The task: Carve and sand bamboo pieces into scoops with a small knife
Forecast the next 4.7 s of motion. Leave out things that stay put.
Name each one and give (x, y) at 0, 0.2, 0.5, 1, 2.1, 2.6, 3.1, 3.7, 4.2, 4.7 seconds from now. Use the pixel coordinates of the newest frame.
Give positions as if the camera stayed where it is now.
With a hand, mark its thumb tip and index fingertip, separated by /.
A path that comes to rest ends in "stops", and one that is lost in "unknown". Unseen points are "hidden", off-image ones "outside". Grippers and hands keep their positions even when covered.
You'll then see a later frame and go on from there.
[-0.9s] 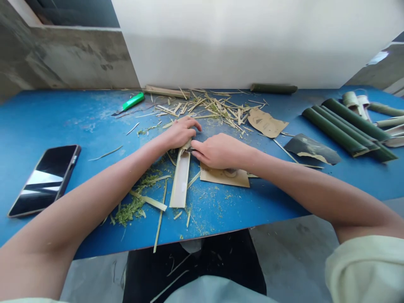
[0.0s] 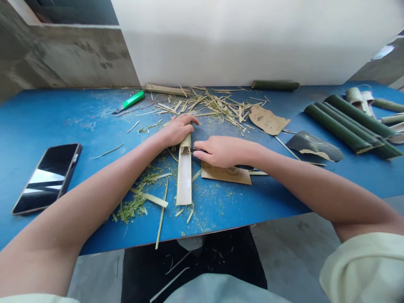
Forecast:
blue and black utility knife: (198, 150) (193, 175) (211, 149) (196, 148) hidden hidden (199, 153) hidden hidden hidden
right hand: (194, 153)/(200, 157) (192, 173)/(200, 176) (203, 154)/(204, 153) (199, 150)/(202, 148) (194, 153)/(201, 154) (195, 151)/(201, 150) (199, 154)/(206, 154) (195, 150)/(199, 150) (192, 152)/(199, 153) (193, 153)/(200, 157)

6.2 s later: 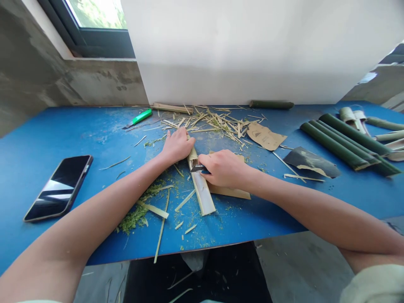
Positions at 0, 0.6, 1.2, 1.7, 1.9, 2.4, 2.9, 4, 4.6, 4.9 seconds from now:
carved bamboo scoop piece: (198, 178) (201, 177) (203, 169) (205, 154) (206, 151) (206, 159) (194, 140) (183, 163) stops
blue and black utility knife: (204, 169) (209, 156) (218, 165) (271, 151) (321, 128) (266, 114) (257, 134) (267, 148) stops
left hand: (190, 139)/(190, 138) (189, 138)/(189, 137) (187, 136)/(186, 135) (182, 132)/(183, 135) (182, 132)/(182, 133) (190, 147)/(199, 147) (173, 145)/(169, 144) (168, 170)/(167, 161) (158, 175)/(160, 163) (161, 173)/(163, 162)
right hand: (200, 173)/(203, 169) (200, 161)/(210, 159) (209, 164)/(211, 163) (240, 136)/(247, 146) (265, 119)/(252, 130) (256, 118)/(258, 116) (248, 138)/(248, 132) (198, 165)/(202, 168) (301, 124)/(305, 126) (307, 165)/(306, 149)

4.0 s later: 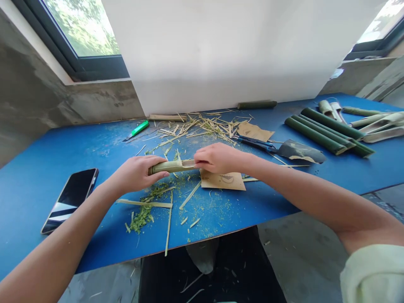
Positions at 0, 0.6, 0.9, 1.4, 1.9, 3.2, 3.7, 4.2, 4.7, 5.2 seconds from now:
carved bamboo scoop piece: (182, 166) (179, 169) (181, 168) (182, 165) (182, 164) (185, 159) (188, 157) (188, 157) (189, 156) (185, 158)
dark gray sandpaper with brown backing: (300, 152) (300, 152) (294, 152) (215, 141) (196, 152) (194, 145) (200, 138) (200, 136) (200, 137) (185, 152)
left hand: (169, 173)/(167, 165) (160, 179)/(161, 169) (163, 177)/(164, 167) (170, 174)/(168, 164) (173, 174)/(169, 168) (181, 166)/(174, 167) stops
right hand: (195, 165)/(199, 168) (282, 120)/(287, 121) (293, 155)/(290, 141) (225, 137)/(218, 121) (197, 162)/(191, 154) (194, 149)/(194, 150) (196, 148)/(195, 149) (194, 150)/(193, 150) (194, 149)/(193, 151) (184, 159)/(186, 161)

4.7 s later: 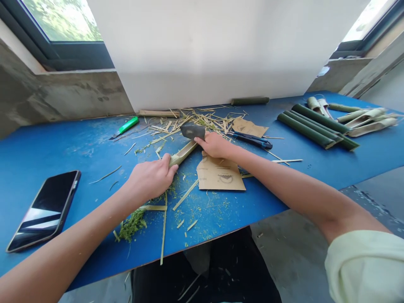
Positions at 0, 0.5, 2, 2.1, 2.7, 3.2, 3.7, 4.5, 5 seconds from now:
carved bamboo scoop piece: (183, 154) (179, 156) (183, 158) (181, 157) (186, 159) (185, 161) (180, 162) (181, 164) (184, 163)
dark gray sandpaper with brown backing: (195, 133) (179, 150) (190, 146) (188, 146) (207, 126) (198, 144) (190, 155) (194, 157) (205, 154)
right hand: (188, 146)/(188, 148) (179, 157)/(180, 159) (190, 154)/(196, 157) (189, 153)/(194, 156) (204, 141)/(200, 139) (198, 155)/(197, 143) (191, 161)/(183, 151) (197, 165)/(204, 164) (204, 157)/(204, 160)

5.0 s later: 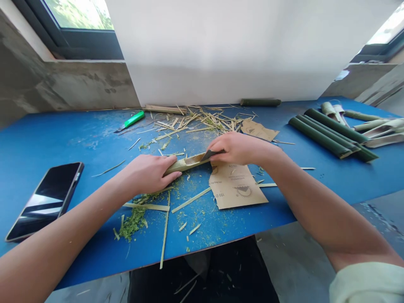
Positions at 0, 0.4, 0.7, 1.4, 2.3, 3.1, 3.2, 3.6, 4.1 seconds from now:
dark gray sandpaper with brown backing: (211, 155) (215, 152) (195, 159) (205, 154) (217, 153) (214, 155) (227, 149) (211, 149) (208, 153)
left hand: (180, 172)/(172, 169) (180, 172)/(170, 170) (180, 172)/(170, 170) (180, 170)/(171, 168) (182, 170)/(172, 167) (184, 171)/(175, 167) (184, 171)/(175, 167) (183, 170)/(175, 168) (186, 171)/(183, 159)
right hand: (211, 157)/(210, 161) (211, 156)/(211, 161) (203, 158)/(200, 162) (210, 151)/(205, 154) (213, 153)/(209, 157) (216, 154)/(212, 158) (226, 149)/(220, 153) (215, 147)/(211, 151) (217, 149)/(215, 153)

